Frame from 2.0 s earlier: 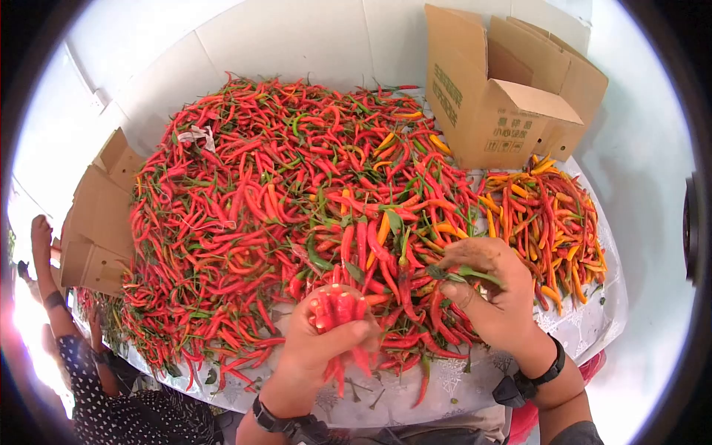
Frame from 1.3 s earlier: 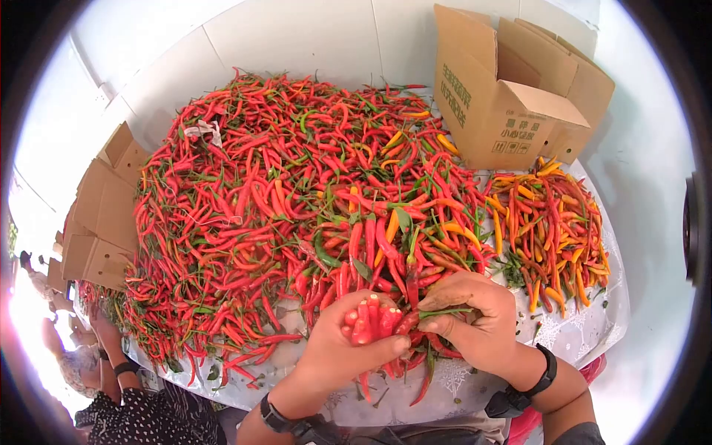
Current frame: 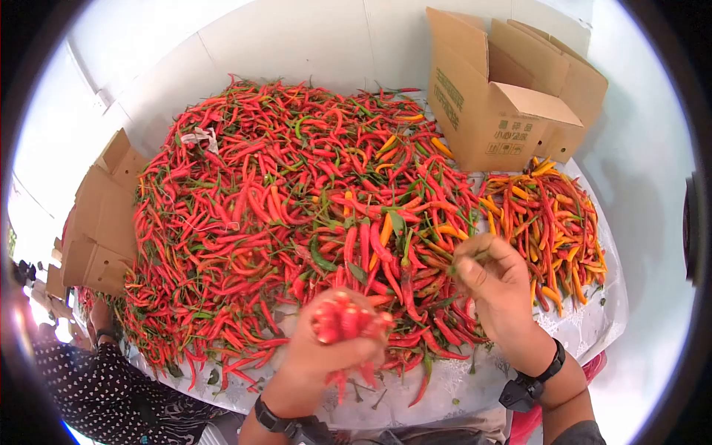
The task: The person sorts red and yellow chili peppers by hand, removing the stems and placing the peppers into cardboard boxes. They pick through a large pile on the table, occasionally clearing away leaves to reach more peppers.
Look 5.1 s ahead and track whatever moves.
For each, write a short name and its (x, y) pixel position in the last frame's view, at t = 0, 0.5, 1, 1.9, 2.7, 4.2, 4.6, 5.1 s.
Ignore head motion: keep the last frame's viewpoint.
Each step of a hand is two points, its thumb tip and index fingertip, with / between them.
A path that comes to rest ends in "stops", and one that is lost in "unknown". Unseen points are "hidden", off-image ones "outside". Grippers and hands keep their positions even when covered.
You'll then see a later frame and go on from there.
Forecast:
bunch of destemmed red chilies: (343, 325) (310, 315) (313, 313) (363, 327) hidden hidden hidden hidden
handful of green chili stems: (472, 261) (463, 276) (454, 289) (436, 320) hidden hidden hidden (423, 330)
small red chili: hidden hidden hidden hidden hidden hidden (402, 283) (384, 333)
left hand: (378, 346)/(368, 308) (332, 328)/(327, 289) (332, 318)/(329, 291) (394, 347)/(388, 317) unknown
right hand: (465, 255)/(465, 253) (426, 296)/(429, 282) (435, 288)/(433, 271) (411, 327)/(406, 296) (436, 332)/(436, 320) (346, 255)/(350, 237) (403, 290)/(412, 255) (397, 336)/(398, 324)

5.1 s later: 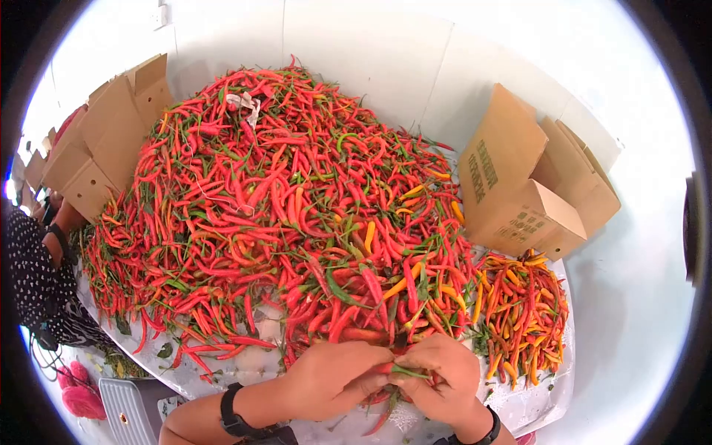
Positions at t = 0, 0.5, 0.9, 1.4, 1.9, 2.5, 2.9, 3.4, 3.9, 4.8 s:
bunch of destemmed red chilies: hidden hidden hidden hidden (353, 353) (368, 375) (368, 370) (374, 369) (371, 366) (325, 334)
handful of green chili stems: (421, 374) (428, 367) (444, 359) (435, 368) (426, 376) (429, 381) (423, 383) (421, 394) (468, 337) (439, 367)
small red chili: (383, 368) (390, 373) (360, 341) (336, 325) hidden hidden hidden hidden hidden hidden
left hand: (386, 382)/(390, 357) (385, 383)/(396, 366) (363, 348)/(362, 332) (355, 328)/(362, 324) (364, 364)/(378, 353) (382, 389)/(384, 379) (382, 381)/(385, 372) (389, 383)/(392, 366) (380, 378)/(389, 365) (355, 338)/(362, 325)
right hand: (393, 373)/(400, 363) (401, 368)/(406, 367) (418, 344)/(422, 326) (389, 355)/(396, 330) (388, 373)/(396, 352) (389, 378)/(398, 367) (391, 371)/(401, 366) (399, 370)/(410, 375) (449, 323)/(458, 311) (401, 363)/(405, 345)

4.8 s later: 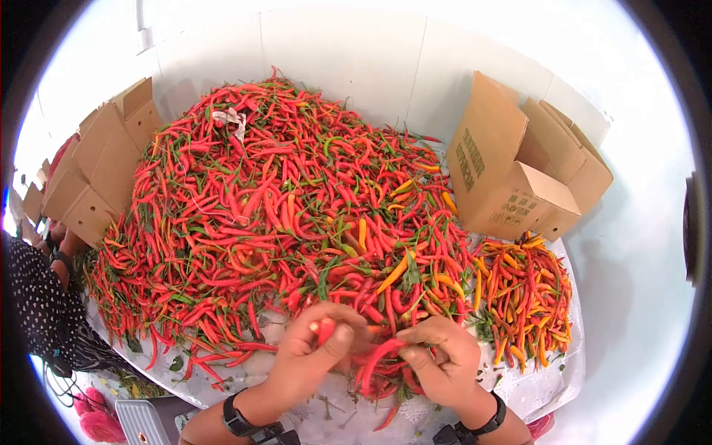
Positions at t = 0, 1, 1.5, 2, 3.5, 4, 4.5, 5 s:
bunch of destemmed red chilies: (324, 330) (332, 339) (317, 344) (352, 379) (339, 343) (336, 342) (349, 350) (348, 349)
handful of green chili stems: (438, 354) (436, 356) (432, 358) (427, 360) hidden (455, 328) (435, 342) (431, 363)
curved red chili: hidden hidden hidden hidden (403, 310) (414, 318) (385, 347) (381, 345)
left hand: (352, 332)/(358, 319) (368, 343)/(374, 330) (349, 338)/(365, 328) (388, 383)/(391, 369) (376, 347)/(376, 353) (370, 341)/(375, 347) (386, 366)/(385, 350) (382, 363)/(380, 347)
right hand: (400, 353)/(401, 334) (402, 342)/(410, 329) (413, 330)/(419, 311) (397, 374)/(399, 363) (413, 332)/(423, 305) (426, 323)/(436, 308) (406, 359)/(406, 336) (394, 361)/(408, 354)

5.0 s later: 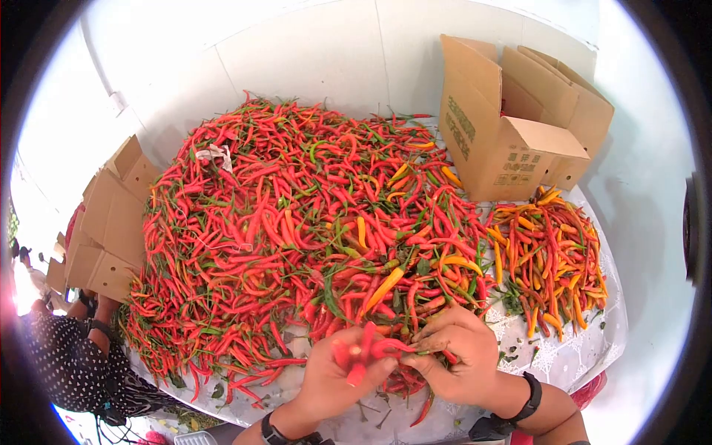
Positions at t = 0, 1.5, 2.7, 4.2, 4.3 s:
bunch of destemmed red chilies: (358, 354) (334, 342) (363, 360) (368, 361) (370, 362)
handful of green chili stems: (444, 356) (452, 340) hidden (441, 352) (440, 353)
left hand: (394, 363)/(390, 346) (365, 341)/(363, 320) (378, 375)/(394, 349) (388, 373)/(393, 343) (391, 370)/(396, 342)
right hand: (405, 359)/(416, 351) (414, 343)/(412, 325) (437, 317)/(434, 323) (406, 362)/(411, 348) (407, 363)/(409, 350)

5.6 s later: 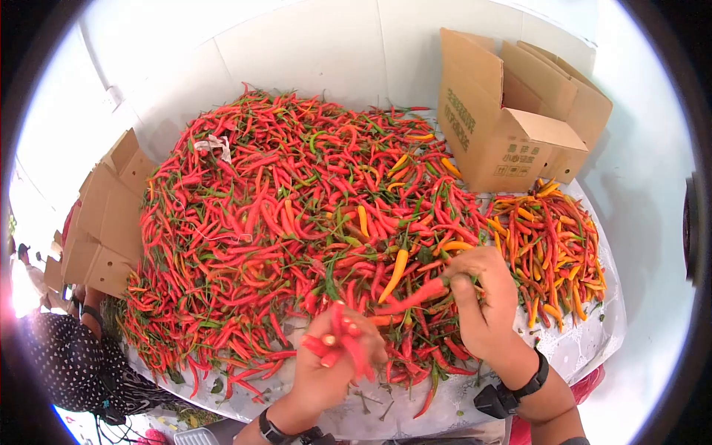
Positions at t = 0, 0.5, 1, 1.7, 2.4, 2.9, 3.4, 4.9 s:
bunch of destemmed red chilies: (339, 343) (371, 350) (376, 354) (351, 344) (354, 340) (319, 325) (327, 327) (312, 321)
handful of green chili stems: (476, 289) (448, 341) (446, 346) (467, 317) hidden hidden (454, 320) hidden
long red chili: (416, 297) (401, 350) (396, 347) hidden hidden hidden hidden hidden
left hand: (364, 343)/(365, 331) (400, 360)/(396, 343) (402, 368)/(400, 351) (380, 347)/(375, 341) (383, 358)/(373, 318) (350, 322)/(343, 309) (358, 320)/(351, 302) (334, 343)/(335, 304)
right hand: (450, 282)/(453, 278) (411, 342)/(424, 331) (404, 355)/(423, 344) (433, 319)/(433, 314) (397, 363)/(389, 357) (415, 315)/(418, 300) (425, 320)/(429, 307) (431, 304)/(431, 280)

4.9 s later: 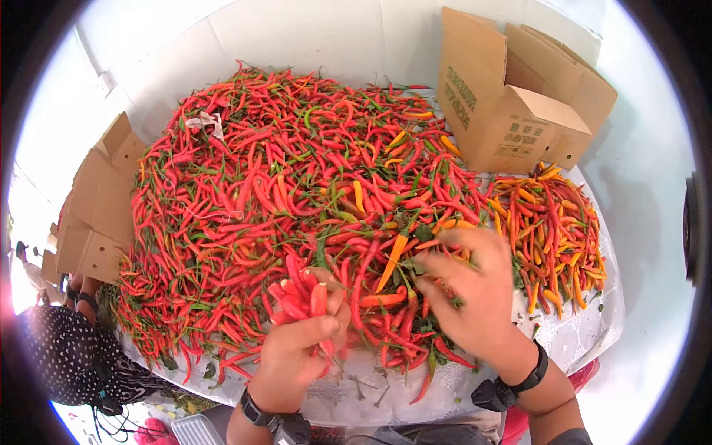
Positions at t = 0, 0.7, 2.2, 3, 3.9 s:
bunch of destemmed red chilies: (303, 300) (296, 303) (361, 345) (301, 307) (343, 314)
left hand: (327, 324)/(328, 282) (324, 319)/(320, 289) (398, 374)/(392, 345) (337, 313)/(326, 285) (380, 328)/(371, 306)
right hand: (430, 284)/(431, 258) (369, 347)/(353, 328) (410, 326)/(418, 338) (376, 273)/(358, 258) (394, 325)/(396, 315)

